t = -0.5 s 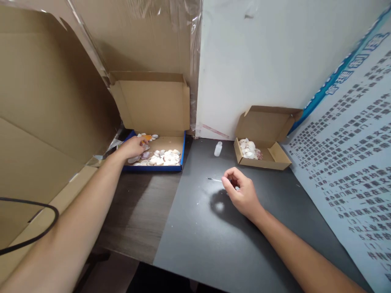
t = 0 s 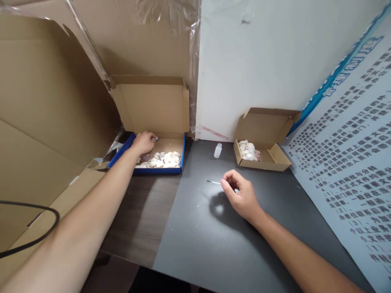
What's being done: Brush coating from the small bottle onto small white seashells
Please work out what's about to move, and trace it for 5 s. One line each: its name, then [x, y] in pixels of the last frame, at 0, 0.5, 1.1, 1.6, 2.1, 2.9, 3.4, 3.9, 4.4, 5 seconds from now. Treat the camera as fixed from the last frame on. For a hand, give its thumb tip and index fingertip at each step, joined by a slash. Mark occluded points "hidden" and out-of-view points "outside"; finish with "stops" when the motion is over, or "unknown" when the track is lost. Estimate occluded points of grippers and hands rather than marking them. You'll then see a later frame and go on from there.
small brush with black cap handle: [221, 184] [221, 183] [221, 184] [220, 184] [219, 185] [227, 175] [243, 165] [252, 159] [252, 160] [248, 162]
small translucent bottle: [218, 151] [218, 151] [218, 151] [218, 151] [218, 151] [218, 151] [218, 151] [225, 154] [236, 161] [237, 164]
small white seashell: [154, 139] [158, 140] [163, 141] stops
left hand: [153, 143]/[157, 140] [156, 145]/[157, 141] [157, 135]/[157, 136] [162, 140]/[163, 134] [162, 147]/[164, 145] [194, 141]/[196, 140] [209, 151]/[212, 149] [226, 159]/[224, 156] [233, 166]/[230, 163] [234, 168]/[231, 163]
right hand: [221, 181]/[224, 186] [222, 180]/[225, 185] [221, 182]/[224, 186] [220, 181]/[224, 186] [220, 181]/[223, 186] [228, 173]/[232, 173] [244, 164]/[247, 166] [254, 160]/[257, 158] [254, 161]/[255, 157] [251, 163]/[249, 158]

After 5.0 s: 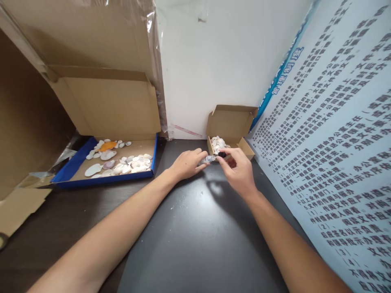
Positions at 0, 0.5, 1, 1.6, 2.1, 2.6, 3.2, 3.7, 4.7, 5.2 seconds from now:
small brush with black cap handle: [217, 156] [219, 155] [220, 154] [223, 154] [214, 161] [199, 169] [197, 172] [197, 173] [195, 177] [198, 175]
small translucent bottle: [208, 160] [206, 159] [205, 158] [192, 148] stops
small white seashell: hidden hidden hidden hidden [181, 156] [178, 173] [181, 177] [182, 179] stops
left hand: [207, 165]/[204, 160] [206, 163]/[203, 159] [205, 163]/[202, 158] [196, 151]/[192, 154] [183, 161]/[186, 154] [185, 176]/[183, 175] [186, 180]/[181, 177] [187, 184]/[182, 183] [188, 182]/[183, 182] [190, 183]/[185, 185]
right hand: [219, 158]/[218, 152] [222, 156]/[221, 150] [223, 155]/[224, 150] [224, 153]/[228, 155] [217, 156]/[219, 160] [202, 167]/[205, 167] [199, 173]/[201, 167] [200, 173]/[201, 169] stops

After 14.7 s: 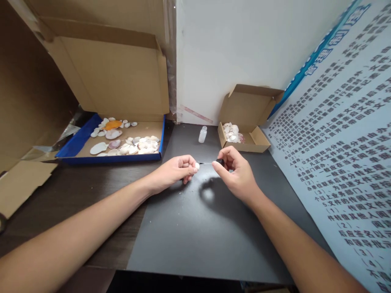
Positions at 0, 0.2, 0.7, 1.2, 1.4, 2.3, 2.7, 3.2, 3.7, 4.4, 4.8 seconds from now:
small white seashell: [197, 166] [197, 166] [196, 164] [197, 164] [197, 164] [197, 162] [196, 162] stops
left hand: [202, 170]/[196, 171] [202, 170]/[195, 171] [201, 169]/[195, 169] [201, 168]/[194, 169] [201, 169]/[193, 169] [200, 167]/[193, 168] [200, 166]/[192, 167] [199, 165]/[192, 167] stops

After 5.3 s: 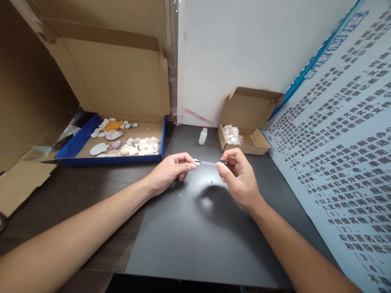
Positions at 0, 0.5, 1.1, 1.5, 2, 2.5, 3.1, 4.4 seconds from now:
small brush with black cap handle: [211, 163] [212, 164] [212, 162] [206, 167] [206, 166] [221, 132] [209, 124] [208, 158]
small white seashell: [196, 162] [198, 167] [194, 166] [191, 166] [190, 167] [190, 166] [190, 164] [194, 161]
left hand: [198, 166]/[192, 168] [200, 170]/[195, 172] [196, 168]/[194, 169] [191, 168]/[190, 169] [189, 170]/[189, 171] [190, 169]/[188, 168] [190, 169]/[187, 168] [197, 164]/[194, 165]
right hand: [216, 163]/[222, 164] [214, 166]/[222, 165] [215, 163]/[221, 162] [210, 167]/[216, 166] [210, 167]/[215, 166] [222, 134]/[224, 130] [209, 122]/[209, 121] [213, 159]/[214, 154]

